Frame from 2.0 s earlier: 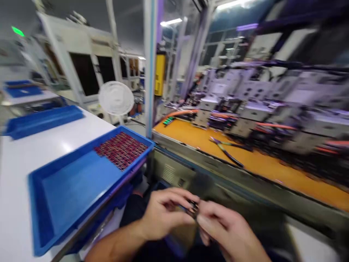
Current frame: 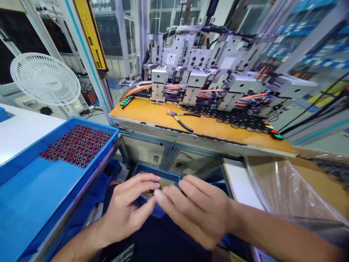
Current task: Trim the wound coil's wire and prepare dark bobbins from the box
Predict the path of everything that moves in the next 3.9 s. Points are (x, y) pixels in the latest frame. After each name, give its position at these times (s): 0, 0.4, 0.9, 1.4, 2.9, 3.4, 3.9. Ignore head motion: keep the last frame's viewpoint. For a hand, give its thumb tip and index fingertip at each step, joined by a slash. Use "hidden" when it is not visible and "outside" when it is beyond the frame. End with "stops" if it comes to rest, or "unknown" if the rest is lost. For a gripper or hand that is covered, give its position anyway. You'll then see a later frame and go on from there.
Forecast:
wound coil stator: (155, 189) (153, 192) (138, 181) (141, 174) (142, 180) (144, 184) (142, 186)
green and black wire cutters: (180, 119) (180, 119) (178, 119) (181, 195) (174, 201) (174, 209) (171, 209)
left hand: (155, 195)/(162, 189) (152, 200)/(159, 197) (138, 187)/(142, 186) (141, 181)/(143, 178) (143, 190)/(143, 186) (142, 194)/(135, 180) (140, 195)/(136, 180)
right hand: (174, 208)/(165, 203) (166, 183)/(174, 197) (173, 125)/(180, 123) (181, 204)/(171, 181) (172, 219)/(161, 191) (176, 229)/(164, 195) (176, 233)/(161, 196)

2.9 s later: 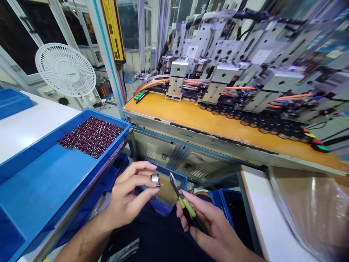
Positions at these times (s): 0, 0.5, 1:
wound coil stator: (155, 179) (157, 184) (156, 186)
green and black wire cutters: (185, 203) (184, 213) (179, 212)
left hand: (155, 189)/(157, 186) (154, 193)/(150, 180) (152, 194)/(152, 180)
right hand: (185, 224)/(174, 193) (191, 237)/(180, 199) (189, 241)/(177, 199)

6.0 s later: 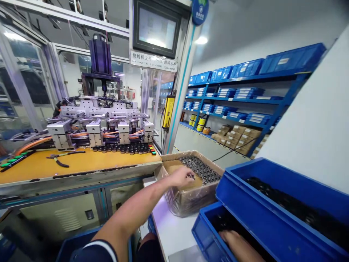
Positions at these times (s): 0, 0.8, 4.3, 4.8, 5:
metal stator core: (190, 176) (157, 255) (153, 236) (170, 261) (171, 258)
left hand: (197, 182)/(195, 180) outside/(161, 246) (160, 257)/(159, 226) outside/(176, 250) outside/(176, 247)

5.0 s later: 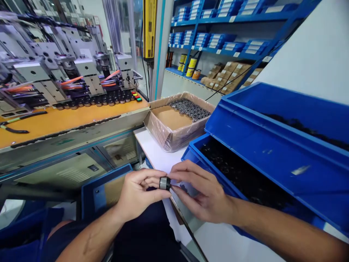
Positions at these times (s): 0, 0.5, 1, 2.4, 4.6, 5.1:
black plastic bobbin: (168, 184) (167, 185) (167, 182) (168, 175) hidden hidden
metal stator core: hidden hidden hidden hidden (185, 113) (143, 172)
left hand: (171, 198)/(168, 174) (173, 201)/(168, 176) (165, 190)/(171, 180) (167, 187)/(165, 176) (187, 120)/(187, 114) (146, 181)/(147, 165)
right hand: (177, 185)/(167, 178) (171, 188)/(168, 180) (177, 187)/(168, 184) (174, 181)/(165, 179) (209, 160)/(201, 161) (174, 164)/(168, 165)

